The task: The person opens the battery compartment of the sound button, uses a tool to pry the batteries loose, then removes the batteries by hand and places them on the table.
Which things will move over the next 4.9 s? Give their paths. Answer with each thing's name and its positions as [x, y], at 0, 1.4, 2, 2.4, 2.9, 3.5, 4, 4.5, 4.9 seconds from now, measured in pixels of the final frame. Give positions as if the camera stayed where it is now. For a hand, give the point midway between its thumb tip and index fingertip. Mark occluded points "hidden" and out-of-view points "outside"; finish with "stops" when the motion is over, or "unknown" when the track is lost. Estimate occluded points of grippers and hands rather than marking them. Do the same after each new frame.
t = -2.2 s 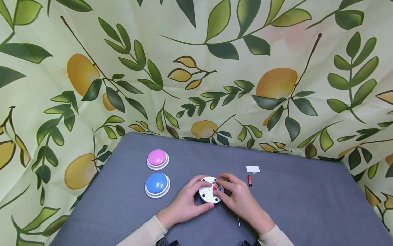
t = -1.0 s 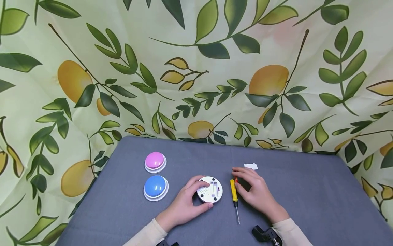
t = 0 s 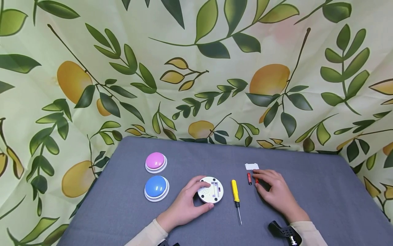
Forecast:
white round sound button: [210, 190] [209, 190] [206, 180] [204, 164] [202, 150] stops
left hand: [214, 199] [213, 199] [210, 191] [207, 173] [205, 158] [204, 155] [162, 158] [156, 184] [155, 189]
right hand: [257, 181] [215, 199] [213, 187] [210, 171] [207, 157] [205, 155] [172, 171] [155, 188] [154, 188]

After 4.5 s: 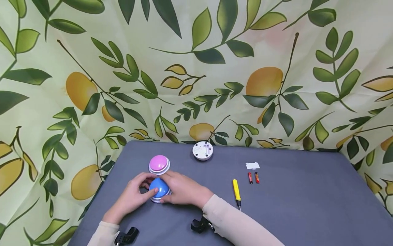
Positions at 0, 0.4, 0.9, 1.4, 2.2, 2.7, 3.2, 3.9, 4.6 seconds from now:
blue sound button with white base: [160, 189] [159, 189] [165, 189] [187, 188] [213, 194] [213, 193] [212, 193] [211, 189] [211, 185]
left hand: [159, 185] [158, 189] [164, 191] [187, 191] [213, 197] [214, 197] [214, 196] [211, 189] [209, 184]
right hand: [158, 188] [158, 188] [165, 190] [190, 189] [216, 195] [217, 194] [217, 195] [214, 195] [213, 190]

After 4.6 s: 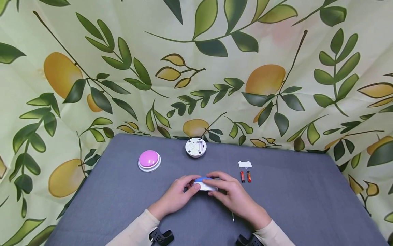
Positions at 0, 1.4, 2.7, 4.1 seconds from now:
white battery cover: hidden [214, 189] [211, 190] [206, 196]
left hand: [202, 183] [204, 188] [205, 190] [207, 194]
right hand: [207, 189] [216, 181] [208, 190] [210, 195]

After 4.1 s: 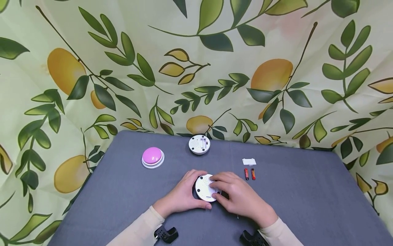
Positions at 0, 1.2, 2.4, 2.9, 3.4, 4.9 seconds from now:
white battery cover: [210, 193] [209, 194] [208, 192] [207, 190] [208, 185] [266, 157]
right hand: [214, 193] [213, 197] [208, 200] [211, 199] [215, 193] [271, 160]

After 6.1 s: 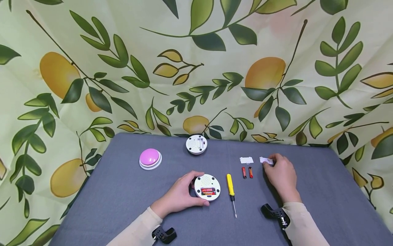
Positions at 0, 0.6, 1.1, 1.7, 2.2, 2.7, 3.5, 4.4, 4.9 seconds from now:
yellow-handled screwdriver: [232, 193] [232, 193] [231, 193] [233, 192] [230, 175] [228, 171] [226, 176] [230, 174] [232, 172]
right hand: [272, 162] [244, 163] [230, 186] [230, 187] [231, 169] [231, 167] [230, 173] [231, 172] [235, 169]

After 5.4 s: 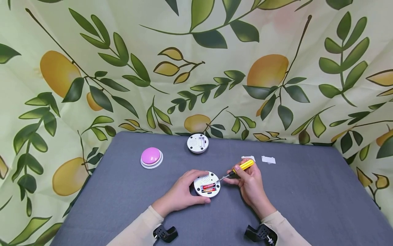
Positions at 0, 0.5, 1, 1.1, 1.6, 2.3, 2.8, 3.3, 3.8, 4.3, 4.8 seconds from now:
left hand: [212, 189] [210, 188] [205, 186] [204, 187] [205, 195] [208, 195] [209, 194] [209, 193] [209, 191] [206, 191] [206, 190]
right hand: [239, 166] [240, 166] [240, 166] [240, 167] [238, 168] [234, 172] [232, 175] [236, 175] [240, 172] [241, 166] [236, 160]

